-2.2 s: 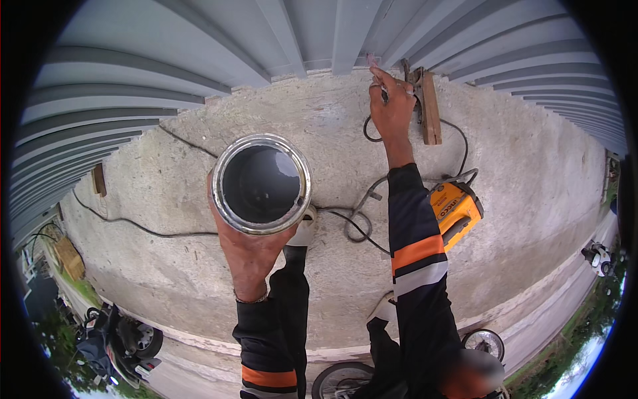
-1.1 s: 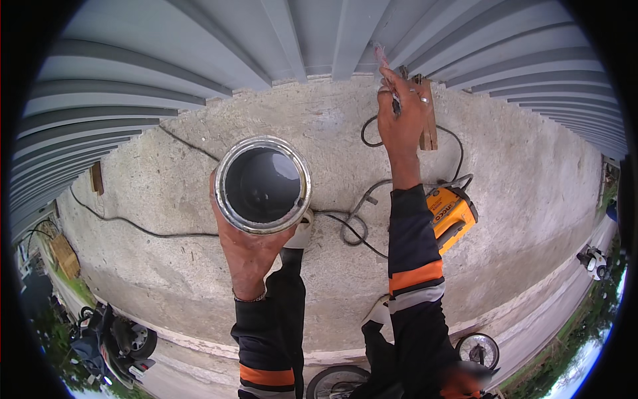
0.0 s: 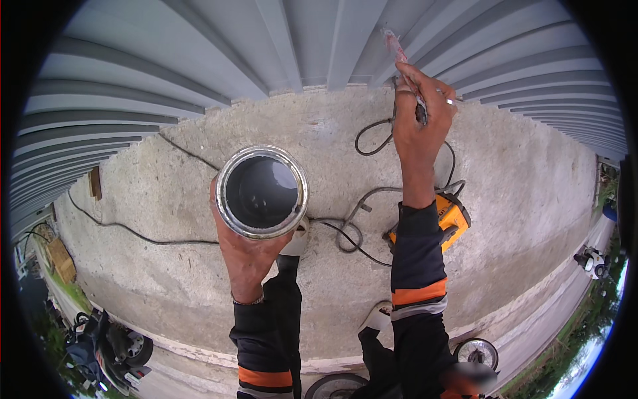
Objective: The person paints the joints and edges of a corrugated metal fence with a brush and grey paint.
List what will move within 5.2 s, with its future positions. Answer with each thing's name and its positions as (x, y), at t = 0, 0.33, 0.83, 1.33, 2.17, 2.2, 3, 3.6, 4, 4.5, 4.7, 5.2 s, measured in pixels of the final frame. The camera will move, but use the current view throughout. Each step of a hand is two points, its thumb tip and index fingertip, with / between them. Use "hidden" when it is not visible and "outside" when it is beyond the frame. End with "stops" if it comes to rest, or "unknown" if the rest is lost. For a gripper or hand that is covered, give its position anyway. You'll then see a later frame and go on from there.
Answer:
paint-stained red-handled brush: (404, 68) (410, 62) (403, 58) (384, 71) (385, 70) (383, 66) (395, 86) (398, 106) (371, 89) (387, 66) (413, 54) (379, 87)
right hand: (402, 88)/(398, 64) (407, 84)/(404, 58) (399, 77)/(393, 55) (384, 96)/(375, 72) (392, 91)/(381, 67) (390, 89)/(378, 66) (393, 102)/(388, 84) (395, 120)/(393, 100) (365, 94)/(364, 83) (385, 76)/(382, 58) (405, 83)/(401, 60) (373, 96)/(373, 83)

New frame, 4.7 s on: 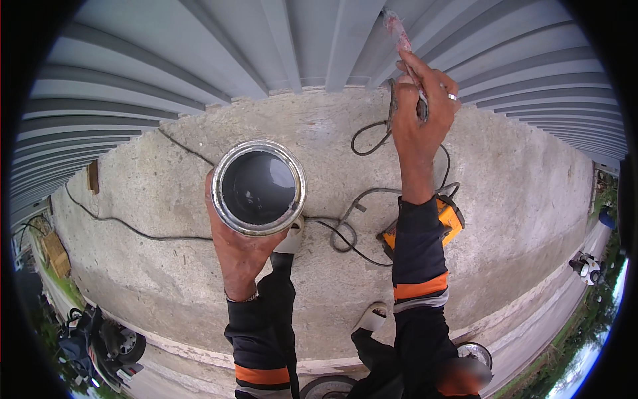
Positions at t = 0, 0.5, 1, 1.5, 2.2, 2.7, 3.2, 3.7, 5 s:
open can of grey paint: (259, 189) (261, 185) (251, 186) (264, 240) (199, 387) outside (70, 363) hidden hidden
paint-stained red-handled brush: (406, 56) (374, 89) (412, 57) (365, 292) outside hidden hidden hidden hidden
left hand: (291, 222)/(225, 172) (292, 217)/(230, 173) (287, 218)/(226, 165) (277, 267)/(232, 210) outside/(170, 368) outside/(107, 397) (85, 375)/(59, 352) unknown
right hand: (397, 84)/(394, 62) (367, 98)/(368, 86) (415, 88)/(412, 61) (366, 313)/(372, 290) outside unknown

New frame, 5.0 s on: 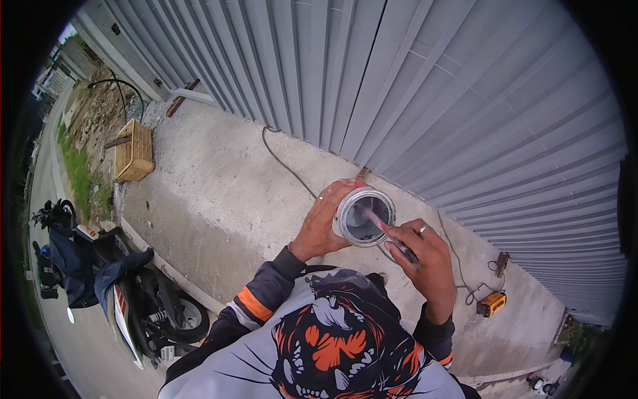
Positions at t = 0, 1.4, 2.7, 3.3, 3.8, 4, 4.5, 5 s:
open can of grey paint: (364, 214) (365, 227) (377, 242) (358, 234) (340, 192) (321, 184) (300, 179) (299, 178)
paint-stained red-handled brush: (387, 230) (379, 253) (393, 273) (374, 263) (379, 199) (361, 173) (351, 139) (354, 127)
left hand: (363, 241)/(355, 185) (355, 246)/(363, 202) (364, 260)/(376, 217) (348, 252)/(355, 209) (337, 206)/(336, 175) (321, 197)/(312, 171) (303, 190)/(291, 170) (303, 189)/(289, 170)
right hand: (389, 249)/(390, 230) (373, 266)/(380, 253) (393, 289)/(396, 278) (375, 282)/(378, 269) (371, 214)/(376, 207) (357, 184)/(362, 177) (351, 145)/(352, 138) (355, 132)/(355, 126)

